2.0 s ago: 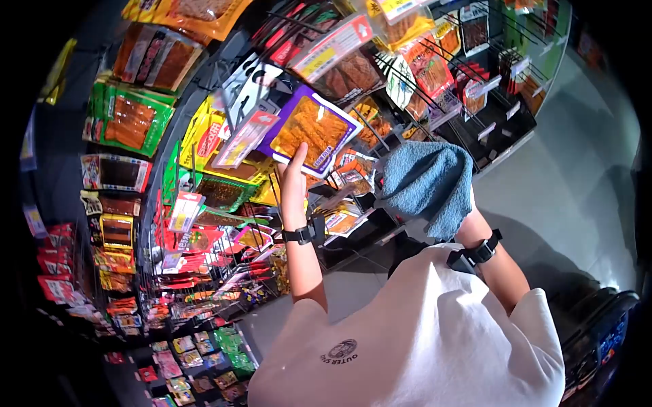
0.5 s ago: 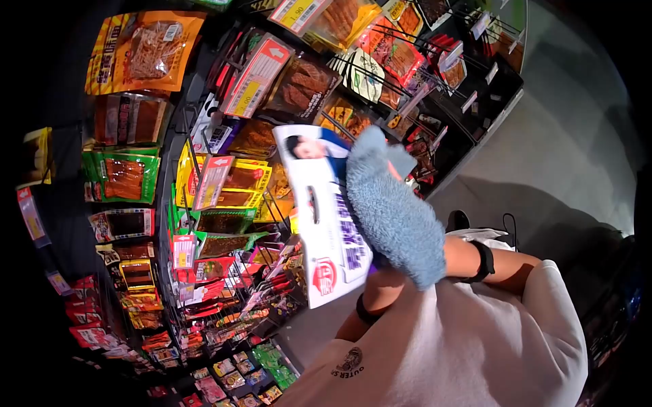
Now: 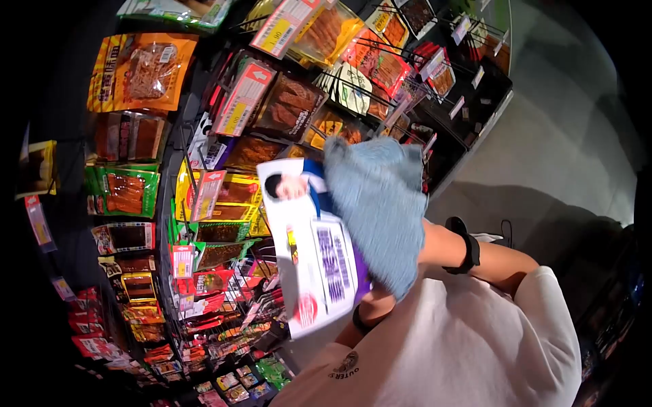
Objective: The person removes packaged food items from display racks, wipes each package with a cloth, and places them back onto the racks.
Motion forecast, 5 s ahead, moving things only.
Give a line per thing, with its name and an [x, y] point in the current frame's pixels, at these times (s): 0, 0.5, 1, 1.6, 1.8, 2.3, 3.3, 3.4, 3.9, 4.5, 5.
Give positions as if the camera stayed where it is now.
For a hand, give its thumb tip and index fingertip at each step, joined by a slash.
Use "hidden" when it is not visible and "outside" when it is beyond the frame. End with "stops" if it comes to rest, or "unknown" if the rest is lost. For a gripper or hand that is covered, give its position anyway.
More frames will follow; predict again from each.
blue cleaning cloth: [379, 209] [379, 218] [418, 240] [374, 206] [342, 231] [313, 253] [285, 160] [296, 158] [279, 164] [293, 186] [310, 209]
purple and white snack packet: [318, 244] [339, 217] [360, 218] [331, 211] [306, 191] [292, 212] [266, 182] [269, 176] [266, 180] [250, 174] [244, 165]
left hand: [367, 245]/[349, 228] [355, 255]/[337, 237] [352, 243]/[348, 244] [337, 243]/[334, 233] [326, 243]/[324, 234] [318, 234]/[296, 219] [237, 242]/[212, 219] [238, 241]/[210, 217] [245, 234]/[226, 208] [288, 248]/[284, 249] [330, 236]/[298, 218]
right hand: [357, 277]/[335, 218] [355, 259]/[332, 232] [377, 209]/[354, 220] [361, 228]/[346, 202] [332, 260]/[311, 232] [296, 259]/[286, 208] [270, 160]/[272, 151] [275, 148]/[279, 142] [266, 156]/[266, 146] [278, 170]/[279, 165] [323, 189]/[319, 196]

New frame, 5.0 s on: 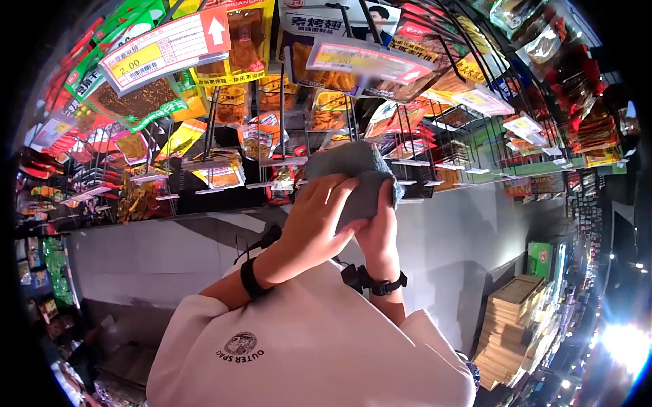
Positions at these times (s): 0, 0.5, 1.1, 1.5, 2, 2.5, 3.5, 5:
blue cleaning cloth: [354, 178] [346, 197] [328, 200] [309, 193] [379, 187] [448, 222] [471, 228] [472, 247]
brown and red vegetarian beef packet: [416, 56] [416, 56] [416, 56] [416, 56] [416, 56] [416, 56] [407, 90] [459, 143]
left hand: [355, 220]/[357, 181] [333, 200]/[327, 200] [335, 230]/[344, 227] [338, 227]/[353, 219] [377, 265]/[400, 249] [394, 157]/[387, 119] [399, 95]/[379, 84] [459, 140]/[451, 123]
right hand: [390, 181]/[358, 171] [347, 206]/[333, 190] [320, 217]/[305, 209] [308, 228]/[307, 222] [392, 226]/[379, 208] [471, 213]/[454, 186] [490, 210]/[478, 196] [480, 233]/[469, 220]

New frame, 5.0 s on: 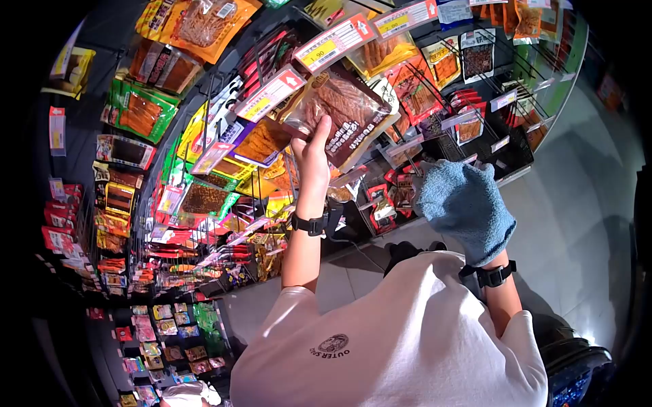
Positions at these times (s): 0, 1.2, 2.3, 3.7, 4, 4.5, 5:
blue cleaning cloth: [466, 207] [455, 196] [392, 185] [349, 172] [347, 164] [355, 160] [362, 151]
brown and red vegetarian beef packet: [338, 115] [371, 170] [308, 163] [295, 131] [288, 133] [291, 128] [296, 115]
left hand: [325, 117]/[323, 108] [394, 216]/[390, 200] [321, 205]/[322, 193] [315, 178]/[289, 162] [313, 182]/[288, 164] [316, 178]/[295, 159] [320, 173]/[300, 154]
right hand: [463, 182]/[440, 174] [451, 204]/[432, 179] [362, 208]/[363, 160] [350, 166]/[345, 151] [348, 156]/[343, 133] [356, 154]/[353, 125] [360, 139]/[362, 115]

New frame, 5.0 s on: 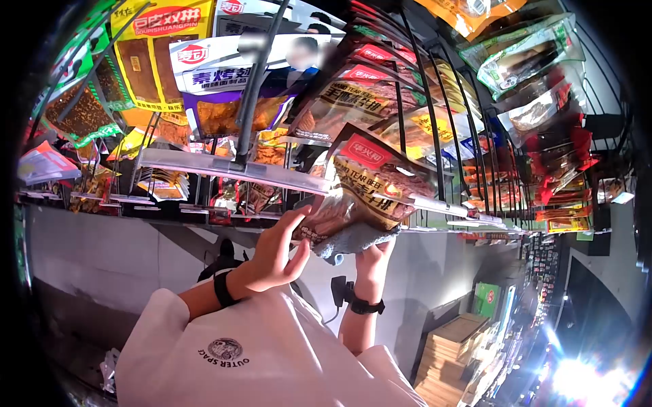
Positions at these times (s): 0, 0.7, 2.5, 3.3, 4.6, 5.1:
blue cleaning cloth: [351, 241] [337, 195] [425, 259] [452, 257] [447, 271] [444, 269]
brown and red vegetarian beef packet: [365, 188] [338, 130] [360, 161] stops
yellow and clear spicy stick packet: [428, 127] [428, 127] [428, 127] [431, 131] [438, 214] [433, 222]
left hand: [305, 240]/[305, 209] [297, 186]/[289, 148] [425, 291]/[430, 272] [417, 160]/[405, 141] [435, 235]/[423, 213] [421, 249]/[413, 234]
right hand: [362, 232]/[375, 209] [367, 182]/[354, 171] [420, 270]/[426, 241] [464, 248]/[459, 235] [441, 265]/[446, 254] [440, 257]/[447, 252]

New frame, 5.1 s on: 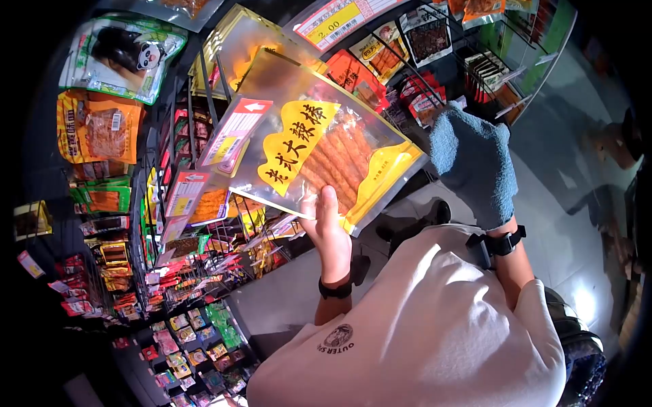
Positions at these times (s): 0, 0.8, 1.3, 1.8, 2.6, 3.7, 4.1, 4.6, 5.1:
blue cleaning cloth: [472, 163] [475, 177] [476, 189] [477, 166] [521, 183] [417, 198] [413, 178] [359, 163] [356, 154]
yellow and clear spicy stick packet: [321, 142] [331, 162] [401, 136] [437, 165] [431, 137] [364, 126] [354, 144] [286, 130] [284, 122]
left hand: [327, 188]/[316, 177] [333, 228]/[322, 206] [402, 186]/[394, 172] [433, 222]/[420, 188] [395, 173]/[391, 153] [356, 152]/[347, 149] [261, 145]/[259, 135] [269, 179]/[239, 163] [281, 145]/[258, 134]
right hand: [443, 150]/[450, 132] [448, 165]/[449, 129] [423, 194]/[433, 146] [428, 196]/[434, 142] [480, 161]/[468, 132] [397, 191]/[392, 177] [406, 163]/[400, 144] [358, 152]/[340, 140] [349, 145]/[336, 134]

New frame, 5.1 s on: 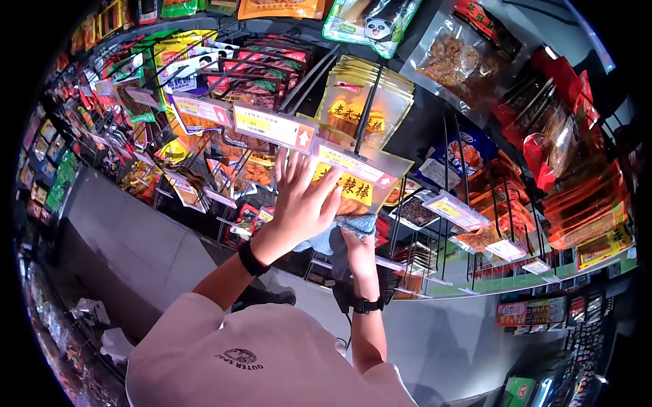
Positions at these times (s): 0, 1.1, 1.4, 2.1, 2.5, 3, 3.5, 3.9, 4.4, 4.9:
blue cleaning cloth: [338, 236] [343, 216] [310, 238] [293, 247] [310, 254] [310, 256] [314, 264] [314, 276] [336, 293] [328, 294]
yellow and clear spicy stick packet: [351, 183] [360, 142] [361, 119] stops
green panda bamboo shoot packet: [372, 18] [372, 18] [372, 18] outside outside outside outside [291, 55] [299, 5] [340, 3]
left hand: [335, 190]/[337, 168] [234, 225]/[245, 211] [128, 132]/[146, 127] [349, 15]/[340, 10] [357, 21]/[347, 20] [342, 4]/[340, 10] outside [164, 96]/[197, 73] [171, 43]/[215, 1] [145, 169]/[185, 92]
right hand: [342, 227]/[343, 213] [359, 210]/[358, 200] [345, 232]/[331, 220] [320, 249]/[306, 239] [335, 256]/[321, 245] [334, 255]/[322, 244] [332, 262]/[318, 254] [331, 279]/[321, 268] [357, 299]/[349, 286] [349, 297]/[340, 283]

